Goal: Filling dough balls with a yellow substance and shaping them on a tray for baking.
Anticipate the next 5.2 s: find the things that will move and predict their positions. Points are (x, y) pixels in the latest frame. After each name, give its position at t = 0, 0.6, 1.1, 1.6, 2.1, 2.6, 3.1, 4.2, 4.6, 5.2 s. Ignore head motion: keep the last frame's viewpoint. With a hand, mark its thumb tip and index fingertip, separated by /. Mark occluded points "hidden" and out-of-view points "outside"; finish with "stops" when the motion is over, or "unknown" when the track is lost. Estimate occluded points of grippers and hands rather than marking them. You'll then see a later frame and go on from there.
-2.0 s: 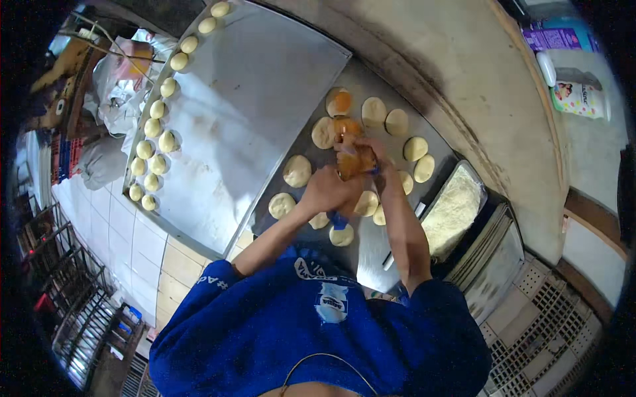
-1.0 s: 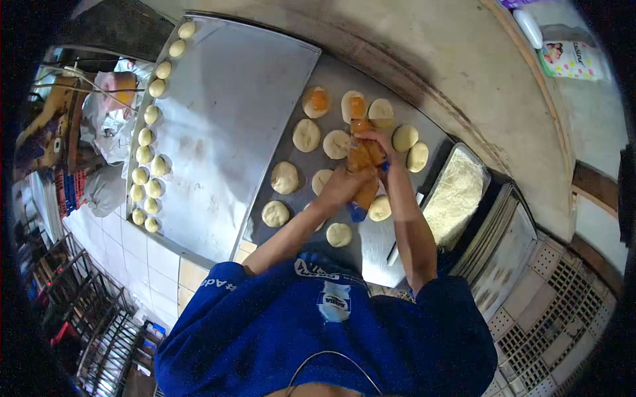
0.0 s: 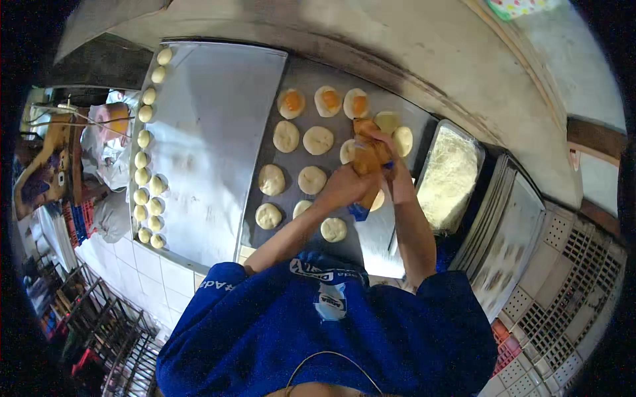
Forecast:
plastic piping bag of yellow filling: (368, 164) (383, 168) (399, 186) (394, 185) (381, 206) (376, 210) (349, 199) (322, 193) (324, 191) (328, 197)
left hand: (376, 181)/(364, 178) (390, 182)/(383, 180) (401, 213)/(392, 200) (399, 198)/(393, 196) (383, 226)/(376, 217) (381, 225)/(371, 220) (353, 217)/(350, 210) (320, 212)/(324, 206) (323, 210)/(330, 201) (318, 221)/(316, 216)
right hand: (375, 151)/(369, 139) (385, 163)/(387, 146) (402, 167)/(396, 159) (395, 178)/(400, 163) (389, 195)/(385, 186) (376, 195)/(378, 184) (364, 167)/(355, 162) (330, 149)/(328, 155) (333, 149)/(331, 155) (312, 207)/(317, 194)

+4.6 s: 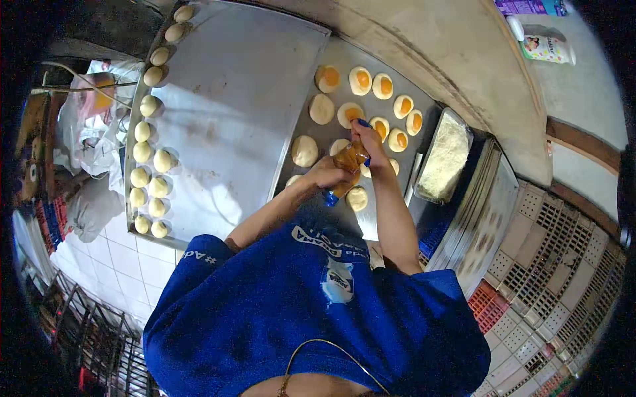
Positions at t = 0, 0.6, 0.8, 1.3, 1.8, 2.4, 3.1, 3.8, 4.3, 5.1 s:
plastic piping bag of yellow filling: (348, 162) (357, 167) (357, 165) (341, 157) (334, 155) (328, 187) (339, 192) (345, 195) (359, 191) (382, 199)
left hand: (350, 180)/(353, 172) (348, 190)/(343, 185) (346, 197)/(341, 194) (336, 189)/(332, 185) (336, 178)/(334, 177) (332, 212)/(331, 209) (337, 216)/(334, 217) (347, 217)/(346, 214) (357, 205)/(354, 205) (371, 224)/(363, 217)
right hand: (357, 124)/(353, 129) (343, 176)/(348, 164) (344, 177)/(346, 165) (336, 146)/(334, 144) (330, 130)/(327, 131) (319, 161)/(317, 161) (337, 169)/(335, 170) (341, 172)/(338, 173) (359, 164)/(358, 163) (374, 205)/(377, 196)

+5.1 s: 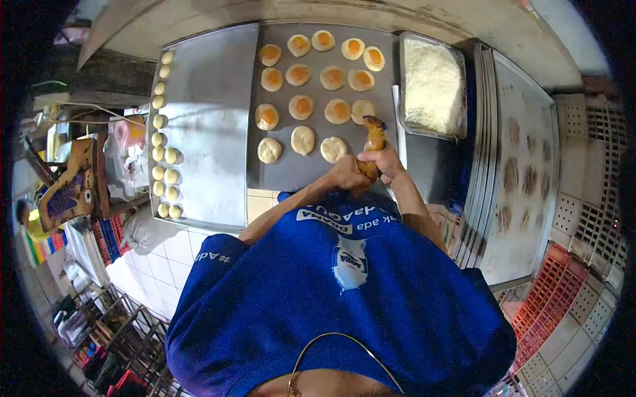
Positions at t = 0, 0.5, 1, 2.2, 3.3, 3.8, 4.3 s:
plastic piping bag of yellow filling: (372, 149) (387, 150) (376, 142) (324, 168) (292, 177) (315, 166) (416, 188)
left hand: (368, 181)/(361, 177) (380, 180)/(370, 174) (378, 175)/(369, 172) (341, 189)/(341, 189) (311, 193)/(311, 191) (324, 189)/(317, 183) (378, 195)/(377, 185)
right hand: (361, 156)/(363, 146) (378, 133)/(375, 132) (372, 121)/(369, 133) (313, 137)/(324, 150) (283, 146)/(296, 157) (313, 154)/(316, 155) (393, 189)/(406, 173)

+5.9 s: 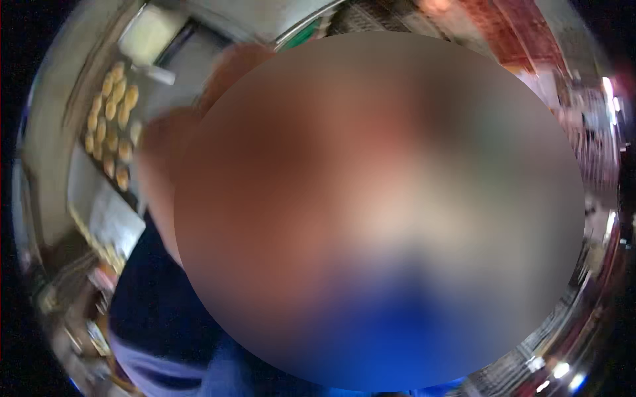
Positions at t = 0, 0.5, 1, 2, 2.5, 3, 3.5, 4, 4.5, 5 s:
round dough piece: (124, 150) (124, 150) (124, 150) (108, 139) (93, 110) (55, 118) (49, 118) (52, 117) (61, 129) (50, 136)
left hand: outside/(238, 387) (337, 283)/(323, 285) (190, 267)/(178, 255) (113, 147)/(111, 144) (94, 124)/(97, 113) (67, 136)/(70, 122) (65, 118)/(61, 107) (77, 130)/(65, 118) (87, 132)/(78, 121) (64, 141)/(66, 125)
right hand: (502, 123)/(504, 134) (479, 118)/(480, 116) (320, 71)/(318, 69) (136, 123)/(134, 121) (108, 107)/(107, 98) (69, 115)/(65, 99) (71, 108)/(65, 102) (77, 109)/(68, 106) (87, 122)/(78, 119) (85, 131)/(79, 126)

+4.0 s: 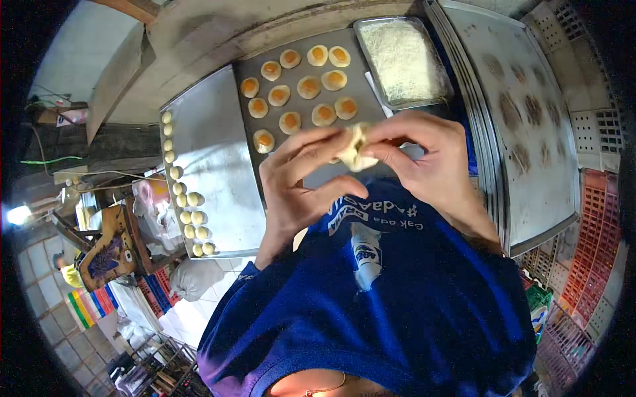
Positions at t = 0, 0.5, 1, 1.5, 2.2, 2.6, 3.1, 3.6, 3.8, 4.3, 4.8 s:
round dough piece: (356, 147) (363, 188) (359, 199) (426, 210) (529, 226) (541, 215) (554, 215) (554, 215) (554, 215) (554, 215) (544, 194)
stained metal baking tray: (522, 117) (522, 117) (522, 117) (522, 117) (522, 117) (522, 117) (522, 117) (521, 131) (522, 128) (522, 121) (521, 113)
left hand: (354, 181)/(351, 150) (358, 191)/(368, 178) (343, 194)/(350, 166) (417, 166)/(419, 184) (514, 228)/(510, 223) (515, 214)/(534, 192) (459, 156)/(461, 137) (474, 96)/(463, 98) (470, 90)/(463, 88) (463, 61)/(455, 59) (449, 81)/(445, 85)
right hand: (376, 161)/(372, 145) (376, 191)/(373, 180) (373, 206)/(377, 200) (427, 214)/(428, 209) (505, 237)/(513, 237) (519, 252)/(522, 257) (528, 204)/(540, 195) (549, 222)/(544, 230) (550, 222)/(544, 225) (548, 201)/(545, 209) (514, 183)/(527, 173)

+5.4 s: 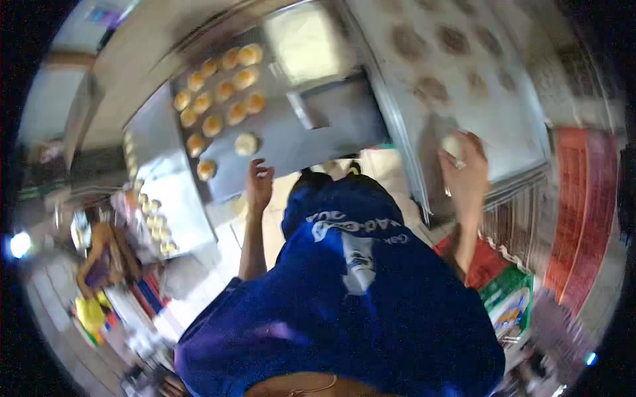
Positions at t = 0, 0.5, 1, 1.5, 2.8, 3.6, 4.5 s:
round dough piece: (206, 170) (206, 170) (205, 139) (238, 96) (268, 120) (285, 133) (316, 154)
left hand: (269, 171)/(263, 162) (232, 179)/(219, 174) (206, 154)/(201, 143) (233, 119)/(229, 97) (276, 146)/(271, 107) (289, 145)/(292, 110) (325, 122)/(339, 146)
right hand: (445, 153)/(452, 133) (421, 127)/(436, 112) (255, 132)/(255, 120) (256, 105)/(266, 85) (286, 138)/(278, 122) (305, 143)/(299, 126) (325, 174)/(321, 159)

